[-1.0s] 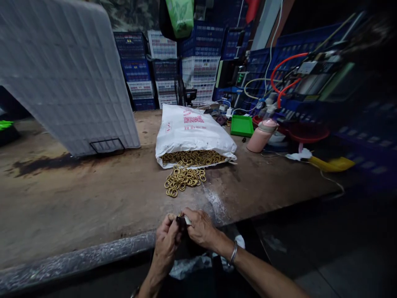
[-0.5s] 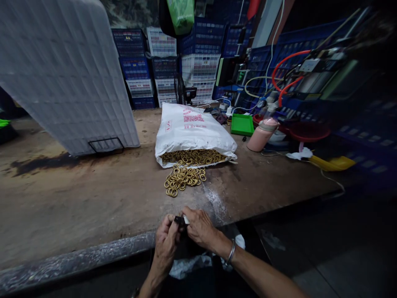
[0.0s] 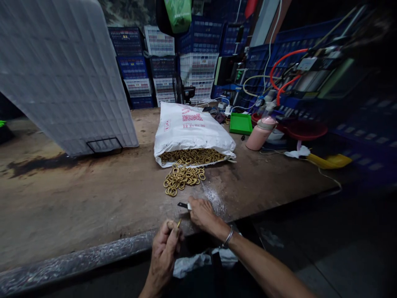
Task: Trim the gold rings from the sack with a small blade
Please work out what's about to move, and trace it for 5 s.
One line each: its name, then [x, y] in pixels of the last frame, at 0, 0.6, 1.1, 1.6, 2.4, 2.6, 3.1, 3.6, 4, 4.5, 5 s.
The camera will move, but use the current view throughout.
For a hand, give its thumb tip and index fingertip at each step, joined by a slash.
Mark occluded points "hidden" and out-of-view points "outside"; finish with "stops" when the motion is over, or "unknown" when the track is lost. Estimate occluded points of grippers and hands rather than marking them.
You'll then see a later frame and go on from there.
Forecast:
small blade with white handle: [186, 206] [173, 191] [181, 201] [184, 203] [184, 205] [182, 214] [179, 217] [175, 195] [170, 192] [182, 198] [183, 203]
gold ring: [179, 223] [165, 224] hidden hidden hidden hidden hidden hidden hidden hidden hidden
gold ring: hidden hidden [180, 207] [174, 213] [174, 216] [172, 217] [171, 217] [170, 224] hidden hidden hidden
left hand: [177, 225]/[177, 234] [166, 221]/[167, 217] [167, 212]/[169, 215] [173, 214]/[174, 219] [174, 216]/[175, 225] [173, 216]/[174, 221] [174, 216]/[174, 222] [168, 220]/[174, 226] [166, 222]/[169, 221] [169, 213]/[169, 210] [178, 213]/[178, 214]
right hand: [193, 212]/[190, 208] [179, 195]/[177, 189] [184, 205]/[179, 200] [178, 206]/[178, 212] [178, 207]/[179, 216] [184, 217]/[181, 218] [185, 223]/[178, 218] [181, 199]/[178, 193] [174, 194]/[172, 190] [175, 201]/[176, 202] [176, 203]/[181, 210]

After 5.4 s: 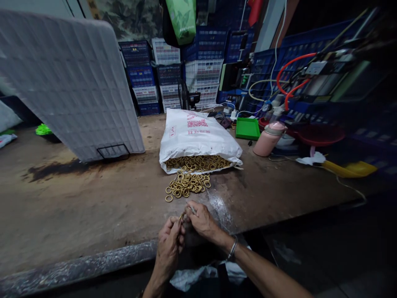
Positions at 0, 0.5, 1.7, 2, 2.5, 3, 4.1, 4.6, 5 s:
small blade with white handle: [192, 209] [185, 219] [170, 205] [178, 209] [189, 208] [198, 205] [199, 216] stops
gold ring: [182, 217] [178, 219] [158, 235] hidden hidden hidden hidden hidden hidden
gold ring: hidden hidden hidden [177, 211] [179, 219] [188, 218] [188, 228] stops
left hand: [180, 219]/[181, 224] [181, 218]/[181, 226] [157, 224]/[158, 226] [161, 221]/[163, 220] [178, 222]/[180, 221] [189, 221]/[188, 223] [190, 228]/[191, 237] stops
right hand: [186, 210]/[186, 217] [193, 224]/[185, 220] [176, 207]/[172, 203] [182, 212]/[178, 211] [180, 217]/[184, 220] [188, 211]/[191, 218] [191, 221]/[192, 227] stops

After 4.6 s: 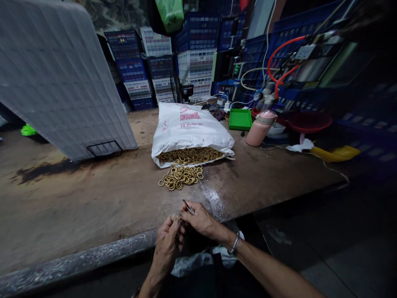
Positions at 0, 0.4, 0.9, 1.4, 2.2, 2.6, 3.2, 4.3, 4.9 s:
small blade with white handle: [188, 208] [190, 207] [185, 219] [185, 207] [155, 188] [156, 196] [184, 201] [182, 208] [179, 213]
left hand: [179, 217]/[180, 227] [180, 220]/[180, 225] [177, 218]/[178, 222] [178, 222]/[179, 228] [155, 218]/[160, 224] [154, 219]/[158, 220] [171, 214]/[171, 211] [173, 212]/[174, 218] [173, 214]/[173, 220]
right hand: [180, 213]/[183, 217] [182, 212]/[183, 218] [191, 225]/[182, 220] [193, 213]/[187, 208] [163, 188]/[162, 188] [164, 198]/[160, 192] [174, 212]/[178, 209] [180, 209]/[180, 215] [186, 216]/[179, 213]

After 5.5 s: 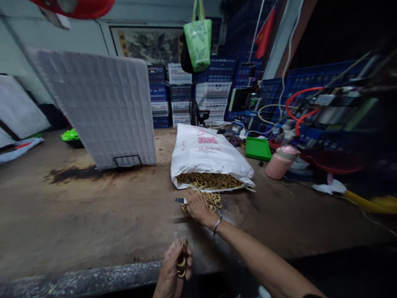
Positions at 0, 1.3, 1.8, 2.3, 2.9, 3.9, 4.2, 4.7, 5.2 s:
small blade with white handle: [182, 200] [188, 231] [203, 235] [211, 242] [212, 243] [208, 237] [222, 207] [221, 208] [213, 229]
gold ring: hidden [177, 235] [194, 248] [201, 250] [204, 247] [211, 258] [207, 257] hidden hidden
left hand: [184, 240]/[188, 248] [176, 233]/[180, 243] [196, 252]/[198, 255] [204, 254]/[202, 262] [204, 249]/[202, 255] [213, 258]/[209, 267] [208, 250]/[211, 259] [205, 252]/[206, 254] [199, 245]/[198, 239]
right hand: [191, 204]/[187, 199] [184, 233]/[182, 235] [194, 239]/[196, 247] [203, 246]/[203, 253] [211, 247]/[206, 251] [219, 245]/[212, 238] [226, 211]/[224, 206] [226, 212]/[223, 210] [207, 241]/[207, 240]

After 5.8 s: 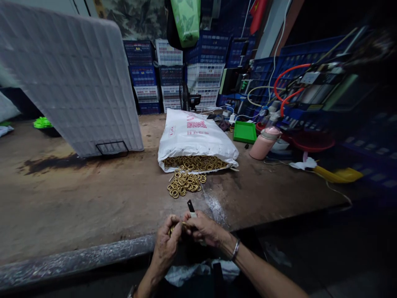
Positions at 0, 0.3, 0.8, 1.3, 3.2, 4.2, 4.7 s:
small blade with white handle: [192, 209] [192, 209] [190, 212] [190, 216] [208, 194] [201, 221] [198, 217]
gold ring: hidden hidden hidden hidden [203, 199] [193, 226] [191, 226]
left hand: [181, 223]/[182, 227] [181, 223]/[180, 226] [182, 221]/[183, 228] [181, 221]/[181, 229] [195, 249]/[191, 251] [193, 230]/[193, 231] [192, 227]/[191, 234]
right hand: [185, 225]/[185, 224] [185, 212]/[185, 222] [183, 216]/[186, 222] [189, 220]/[187, 223] [207, 198]/[204, 197] [193, 220]/[197, 231] [193, 218]/[195, 227]

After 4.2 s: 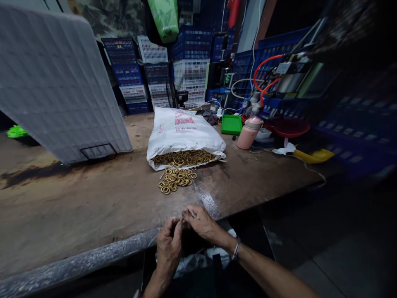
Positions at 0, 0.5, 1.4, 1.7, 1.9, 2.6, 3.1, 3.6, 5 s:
small blade with white handle: [191, 213] [189, 209] [184, 220] [192, 190] [196, 174] [187, 203] [185, 204] [184, 205] [189, 188]
gold ring: hidden hidden hidden hidden hidden [184, 210] [177, 212] [175, 214] [174, 213]
left hand: [183, 222]/[183, 223] [182, 219]/[182, 226] [181, 218]/[180, 226] [179, 221]/[182, 226] [177, 219]/[179, 222] [175, 211]/[177, 213] [177, 213]/[177, 220] [175, 213]/[177, 223] [172, 216]/[174, 222]
right hand: [183, 212]/[188, 222] [184, 211]/[186, 219] [191, 224]/[185, 218] [199, 193]/[195, 190] [198, 177]/[198, 174] [185, 205]/[183, 208] [179, 207]/[181, 218] [177, 210]/[179, 214] [193, 192]/[189, 188]

